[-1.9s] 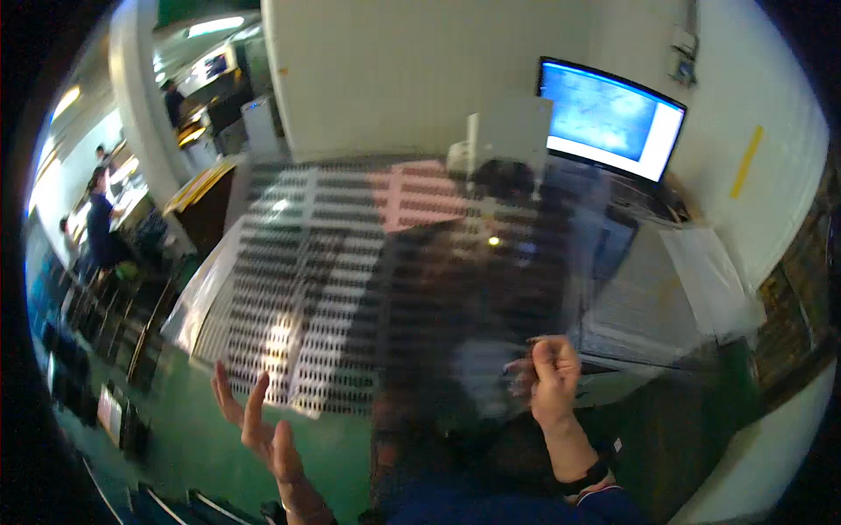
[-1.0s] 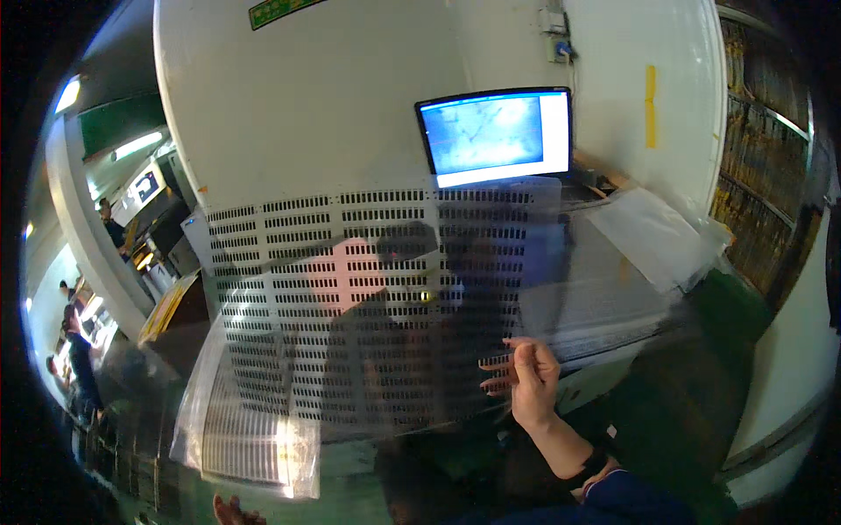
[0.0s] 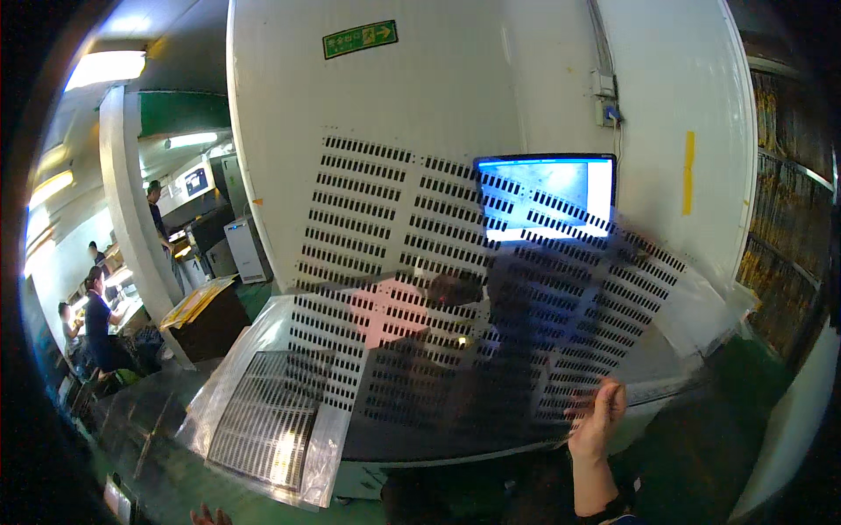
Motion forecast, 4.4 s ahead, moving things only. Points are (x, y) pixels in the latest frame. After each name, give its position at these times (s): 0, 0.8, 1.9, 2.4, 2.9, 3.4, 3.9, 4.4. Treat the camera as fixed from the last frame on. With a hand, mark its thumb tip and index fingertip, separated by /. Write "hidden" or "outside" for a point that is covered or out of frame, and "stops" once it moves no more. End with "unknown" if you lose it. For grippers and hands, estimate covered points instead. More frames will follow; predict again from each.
transparent film sheet with black dash pattern: (467, 289) (468, 292) (374, 464) (388, 455) (414, 434) (417, 425) (420, 412) (420, 410)
left hand: (199, 524)/(197, 512) (227, 507)/(224, 500) (277, 515)/(292, 507) (299, 504)/(300, 500) (285, 497)/(275, 487) (292, 483)/(279, 475) (299, 473)/(285, 465) (300, 471)/(287, 463)
right hand: (615, 385)/(600, 377) (621, 378)/(608, 367) (492, 462)/(492, 441) (497, 513)/(491, 481) (532, 456)/(532, 438) (530, 446)/(530, 428) (531, 433)/(529, 419) (531, 431)/(529, 416)

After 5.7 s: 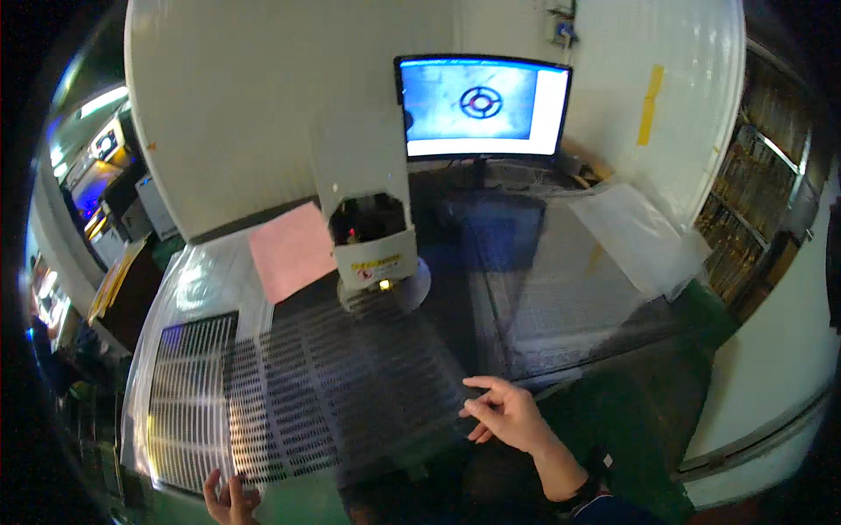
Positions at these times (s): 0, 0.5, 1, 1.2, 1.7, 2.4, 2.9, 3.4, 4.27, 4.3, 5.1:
transparent film sheet with black dash pattern: (335, 383) (344, 413) (342, 427) (335, 436) (332, 409) (332, 393) (334, 389) (342, 388) (312, 424) (307, 425) (276, 409)
left hand: (227, 479)/(221, 468) (231, 499)/(220, 488) (234, 496)/(223, 487) (227, 501)/(217, 494) (224, 476)/(210, 467) (225, 458)/(210, 449) (227, 454)/(211, 446) (230, 450)/(213, 442) (225, 502)/(216, 494) (224, 507)/(215, 499) (207, 519)/(197, 507)
right hand: (472, 407)/(468, 381) (483, 436)/(475, 418) (499, 458)/(501, 437) (480, 480)/(482, 435) (477, 415)/(472, 392) (474, 395)/(470, 374) (474, 391)/(469, 369) (475, 391)/(472, 370) (455, 459)/(449, 435) (453, 466)/(445, 445) (452, 474)/(443, 449)

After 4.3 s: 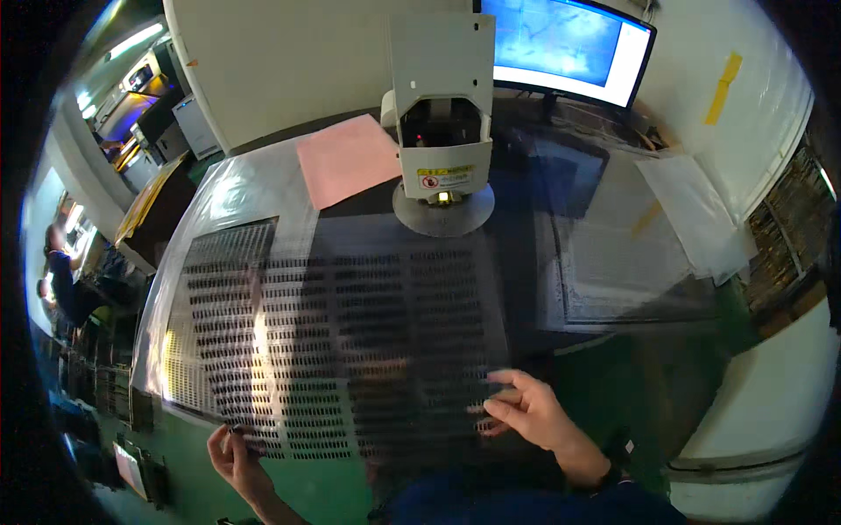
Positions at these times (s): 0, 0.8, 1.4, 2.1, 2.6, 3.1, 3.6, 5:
transparent film sheet with black dash pattern: (339, 344) (307, 324) (362, 337) (366, 317) (368, 312) (368, 309) (368, 307) (294, 329)
left hand: (235, 433)/(226, 425) (214, 447)/(206, 434) (231, 415)/(223, 406) (232, 393)/(224, 383) (235, 388)/(227, 379) (234, 384)/(227, 375) (234, 384)/(226, 375) (202, 439)/(190, 433)
right hand: (491, 406)/(484, 381) (491, 414)/(486, 386) (513, 388)/(514, 341) (522, 355)/(517, 332) (522, 347)/(517, 325) (522, 343)/(517, 322) (522, 343)/(518, 321) (475, 424)/(470, 394)

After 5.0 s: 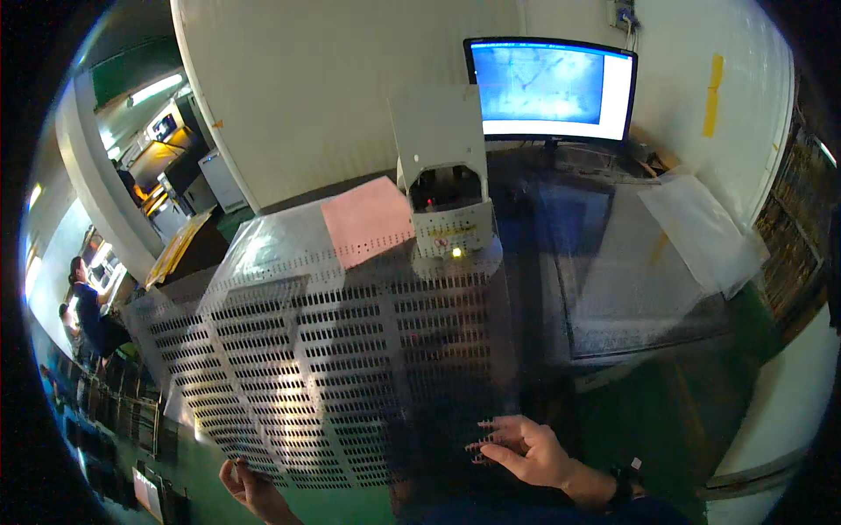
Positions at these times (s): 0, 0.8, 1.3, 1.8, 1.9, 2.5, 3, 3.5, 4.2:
transparent film sheet with black dash pattern: (328, 370) (415, 305) (516, 358) (533, 351) (532, 350) (541, 342) (542, 339) (541, 337) (534, 334)
left hand: (235, 464)/(223, 458) (294, 433)/(292, 424) (419, 431)/(407, 409) (397, 419)/(376, 408) (396, 424)/(374, 410) unknown
right hand: (489, 451)/(485, 424) (597, 367)/(593, 372) (659, 376)/(666, 351) (656, 386)/(665, 359) (658, 384)/(666, 357) (660, 371)/(667, 347) stops

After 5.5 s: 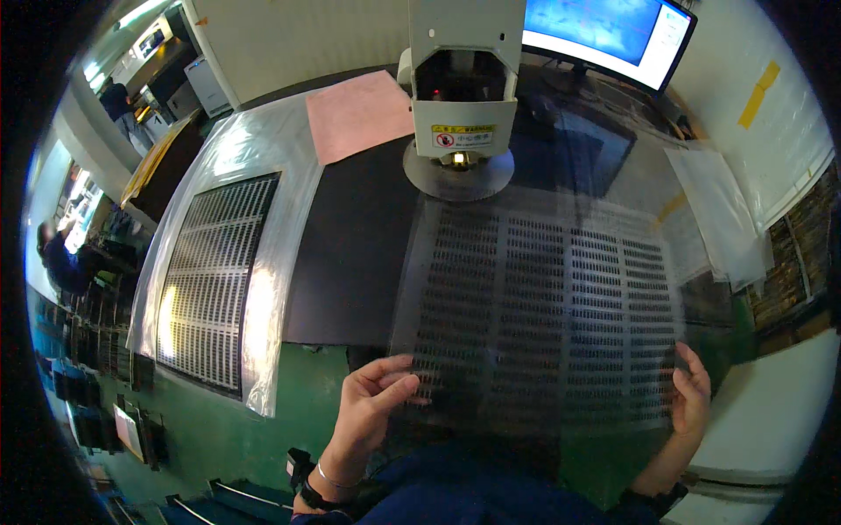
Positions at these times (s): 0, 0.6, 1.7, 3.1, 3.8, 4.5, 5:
transparent film sheet with black dash pattern: (549, 318) (555, 299) (555, 289) (559, 379) (441, 340) (356, 328) (376, 314)
left hand: (411, 376)/(414, 363) (403, 354)/(410, 340) (389, 342)/(391, 323) (418, 399)/(405, 307) (285, 372)/(286, 356) (268, 399)/(246, 379) (234, 399)/(217, 386)
right hand: (678, 373)/(677, 346) (682, 362)/(684, 335) (682, 357)/(683, 330) (676, 343)/(673, 334) (672, 316)/(688, 246) (474, 447)/(462, 388) (516, 379)/(512, 350)

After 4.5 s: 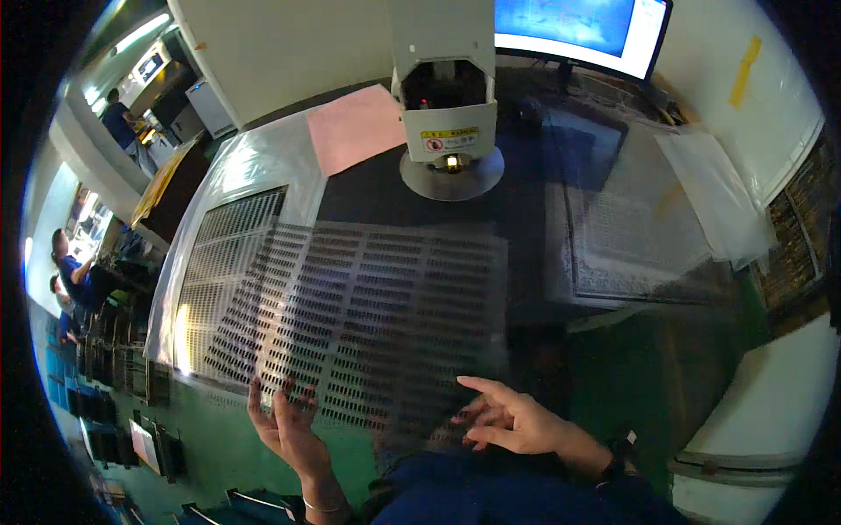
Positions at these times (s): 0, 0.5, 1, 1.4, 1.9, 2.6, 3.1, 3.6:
transparent film sheet with black dash pattern: (357, 325) (374, 310) (367, 313) (343, 317) (354, 315) (356, 316) (364, 310) (363, 298)
left hand: (276, 396)/(256, 379) (245, 399)/(229, 388) (240, 373)/(238, 367) (224, 392)/(227, 392) (263, 411)/(258, 411) (267, 413)/(274, 421) (259, 403)/(263, 401) (254, 406)/(259, 409)
right hand: (476, 437)/(462, 379) (513, 367)/(508, 340) (536, 355)/(531, 327) (533, 344)/(531, 320) (525, 348)/(527, 317) (531, 344)/(530, 315) (554, 353)/(550, 326) (548, 349)/(545, 322)

